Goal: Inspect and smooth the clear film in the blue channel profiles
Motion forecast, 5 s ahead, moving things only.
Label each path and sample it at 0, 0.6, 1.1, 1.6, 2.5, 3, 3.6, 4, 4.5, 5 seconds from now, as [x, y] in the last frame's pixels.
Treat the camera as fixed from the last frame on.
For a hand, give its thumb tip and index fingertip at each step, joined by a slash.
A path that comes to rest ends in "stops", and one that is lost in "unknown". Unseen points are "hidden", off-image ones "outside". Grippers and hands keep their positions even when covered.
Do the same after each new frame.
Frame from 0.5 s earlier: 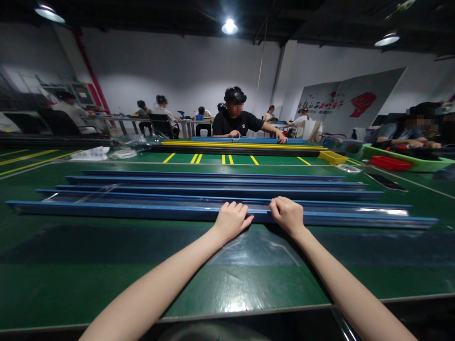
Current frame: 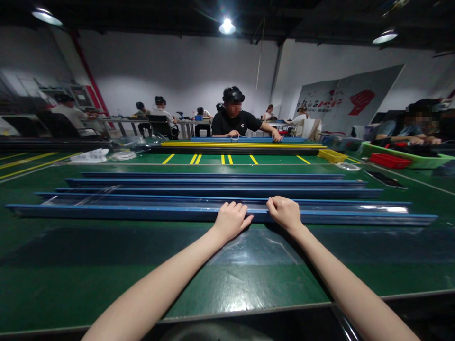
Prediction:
long blue channel profile with clear film: [225, 210] [231, 210] [244, 211] stops
right hand: [269, 199]/[272, 209] [277, 199]/[281, 210] [288, 199]/[293, 210] stops

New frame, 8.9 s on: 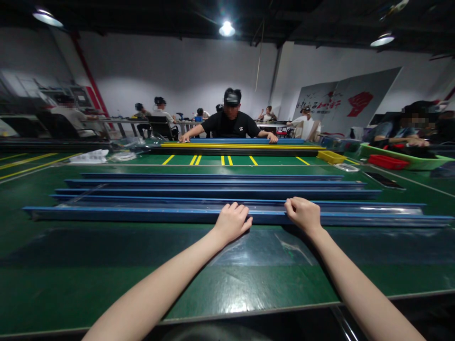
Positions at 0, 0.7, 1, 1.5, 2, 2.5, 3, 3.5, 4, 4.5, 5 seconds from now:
long blue channel profile with clear film: [245, 212] [244, 212] [245, 212] [267, 212] [272, 212] [272, 212] [271, 212] [271, 212] [271, 212] [271, 212] [278, 212]
right hand: [287, 201]/[293, 211] [266, 202]/[269, 211] [265, 201]/[269, 210] [289, 201]/[293, 211] [294, 200]/[298, 211] [280, 200]/[284, 210] [269, 201]/[275, 211] [270, 201]/[275, 211] [271, 201]/[275, 211] [272, 201]/[275, 211] [281, 201]/[284, 210]

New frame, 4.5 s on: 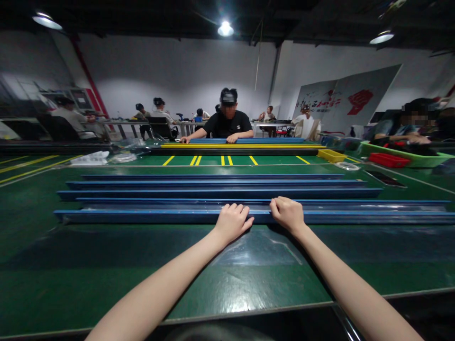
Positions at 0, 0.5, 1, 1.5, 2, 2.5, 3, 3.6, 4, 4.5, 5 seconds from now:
long blue channel profile with clear film: [272, 211] [279, 211] [293, 211] [293, 212] [293, 211] [294, 212] [294, 212] [293, 212] [293, 211] [292, 211] [303, 211]
right hand: [272, 201]/[276, 210] [281, 200]/[285, 210] [295, 200]/[298, 210] [294, 199]/[297, 210] [272, 202]/[277, 211] [274, 201]/[277, 211] [274, 201]/[278, 211] [274, 201]/[278, 211] [274, 201]/[277, 210] [274, 201]/[277, 210] [284, 200]/[288, 209]

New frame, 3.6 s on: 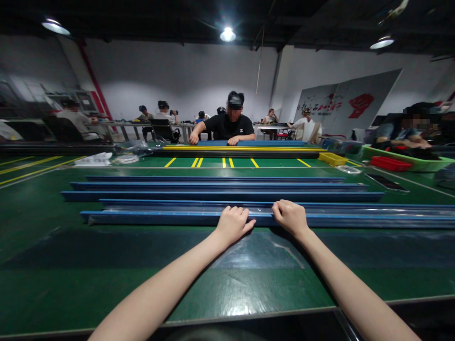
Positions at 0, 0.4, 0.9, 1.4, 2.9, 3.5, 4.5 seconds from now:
long blue channel profile with clear film: [294, 215] [294, 214] [293, 214] [304, 214] [316, 215] [321, 215] [310, 215]
left hand: [254, 221]/[245, 218] [254, 220]/[245, 215] [253, 220]/[244, 216] [254, 222]/[249, 213] [255, 222]/[243, 219] [252, 223]/[243, 218] [211, 221]/[205, 216]
right hand: [275, 204]/[279, 214] [275, 204]/[279, 213] [275, 204]/[278, 213] [285, 203]/[289, 212] [286, 202]/[290, 213] [278, 203]/[284, 213] [229, 202]/[238, 212]

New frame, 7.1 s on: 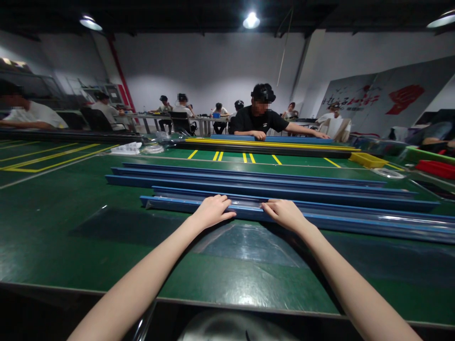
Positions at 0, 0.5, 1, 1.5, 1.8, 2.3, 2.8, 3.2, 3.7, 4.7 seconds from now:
long blue channel profile with clear film: [361, 224] [362, 224] [361, 222] [358, 220] [351, 219] [353, 221] [354, 220] [350, 219] [340, 220] [331, 220]
left hand: [235, 214]/[228, 208] [234, 214]/[229, 207] [226, 215]/[224, 207] [221, 215]/[215, 206] [224, 218]/[216, 208] [227, 217]/[216, 211] [221, 218]/[215, 211] [204, 197]/[202, 207] [187, 196]/[189, 203] [171, 191]/[168, 195]
right hand: [263, 205]/[265, 213] [263, 205]/[266, 213] [256, 215]/[257, 207] [258, 213]/[258, 213] [261, 215]/[261, 215] [266, 216]/[268, 218] [260, 221]/[262, 218] [254, 219]/[257, 218] [230, 216]/[235, 216] [202, 219]/[210, 213]

